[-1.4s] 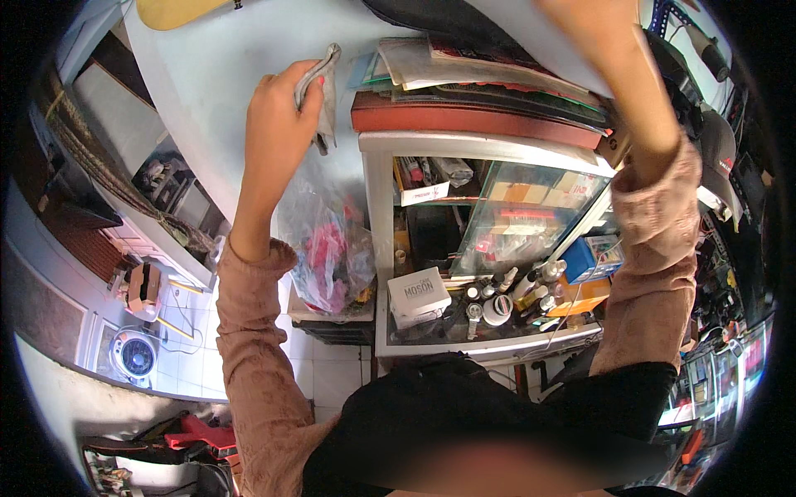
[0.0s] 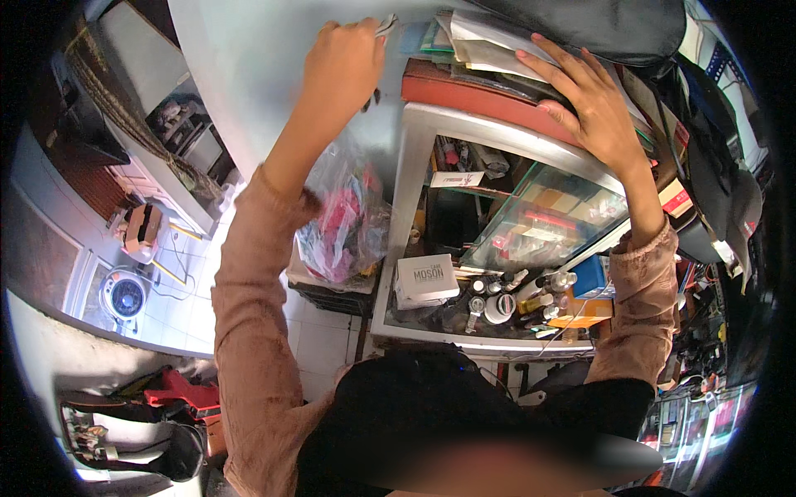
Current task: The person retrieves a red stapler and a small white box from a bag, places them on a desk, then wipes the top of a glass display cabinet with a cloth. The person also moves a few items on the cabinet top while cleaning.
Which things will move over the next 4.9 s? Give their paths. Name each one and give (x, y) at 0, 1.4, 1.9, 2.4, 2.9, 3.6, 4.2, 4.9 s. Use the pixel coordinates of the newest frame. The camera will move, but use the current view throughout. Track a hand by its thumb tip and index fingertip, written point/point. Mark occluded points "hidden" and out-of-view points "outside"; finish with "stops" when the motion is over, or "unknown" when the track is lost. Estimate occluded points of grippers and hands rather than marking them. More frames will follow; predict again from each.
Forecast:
gray cleaning cloth: (381, 50) (446, 33) (450, 55) (459, 99) (534, 154) (598, 118) (629, 201) (601, 198)
stack of papers and folders: (529, 68) (552, 46) (551, 48) (550, 59) (595, 102) (547, 86) (543, 80) (533, 79)
left hand: (377, 42)/(377, 31) (421, 49)/(437, 36) (422, 82)/(452, 70) (465, 162)/(501, 141) (505, 93)/(507, 70) (476, 60)/(481, 39) (493, 65)/(485, 39) (494, 107)/(488, 36)
right hand: (545, 98)/(525, 52) (504, 38)/(476, 15) (514, 40)/(493, 25) (504, 57)/(487, 43) (554, 169)/(556, 141) (611, 128)/(621, 116) (640, 208)/(653, 191) (603, 221)/(618, 192)

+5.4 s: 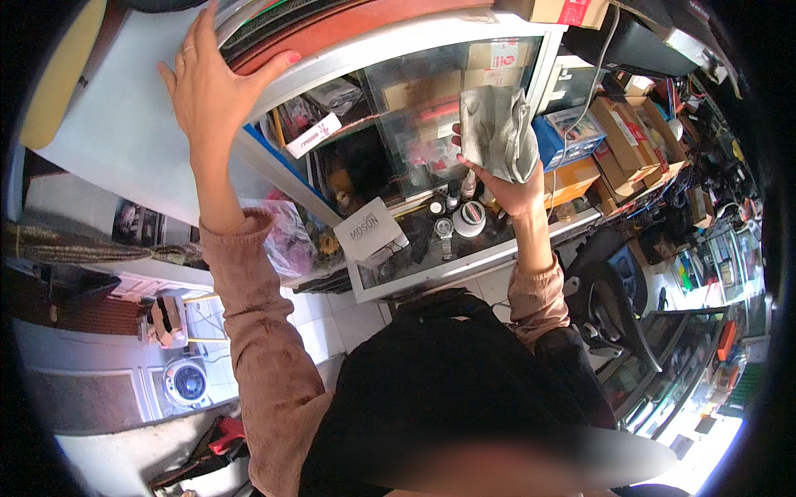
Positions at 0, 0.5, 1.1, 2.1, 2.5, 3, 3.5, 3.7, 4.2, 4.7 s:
gray cleaning cloth: (500, 132) (555, 76) (338, 55) (187, 54) (296, 7) (173, 46) (217, 72) (151, 92) outside (216, 99)
stack of papers and folders: (311, 10) (311, 10) (311, 10) (311, 10) (311, 10) (311, 10) (311, 10) (311, 10) (228, 26) (301, 1)
left hand: (286, 56)/(223, 1) (284, 54)/(227, 3) (271, 59)/(228, 14) (294, 61)/(230, 49) (303, 49)/(225, 32) (305, 37)/(238, 29) (324, 31)/(246, 20) (324, 34)/(239, 22) (172, 53)/(158, 38) (210, 31)/(233, 21)
right hand: (503, 142)/(481, 114) (522, 86)/(549, 58) (366, 76)/(308, 71) (219, 35)/(172, 43) outside/(272, 5) (186, 21)/(166, 38) (211, 53)/(203, 73) (164, 77)/(136, 101) outside (260, 100)/(209, 117)

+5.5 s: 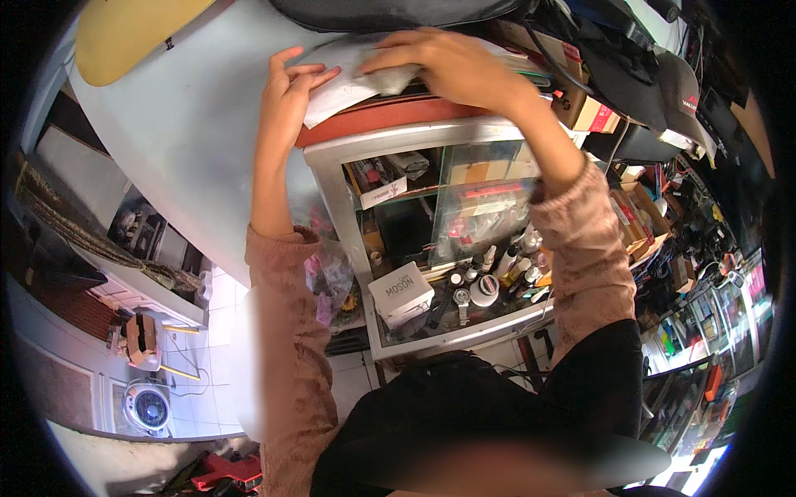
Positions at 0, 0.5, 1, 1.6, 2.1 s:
gray cleaning cloth: (388, 72) (517, 114) (555, 209) (480, 281) (409, 331)
stack of papers and folders: (417, 68) (420, 65) (481, 95) (481, 95) hidden
left hand: (314, 70)/(305, 51) (344, 79)/(337, 66) (520, 228)/(533, 181) (476, 290)/(479, 269) (398, 343)/(407, 325)
right hand: (432, 67)/(372, 64) (537, 143)/(510, 107) (566, 217)/(558, 199) (488, 303)/(483, 264) (420, 342)/(406, 304)

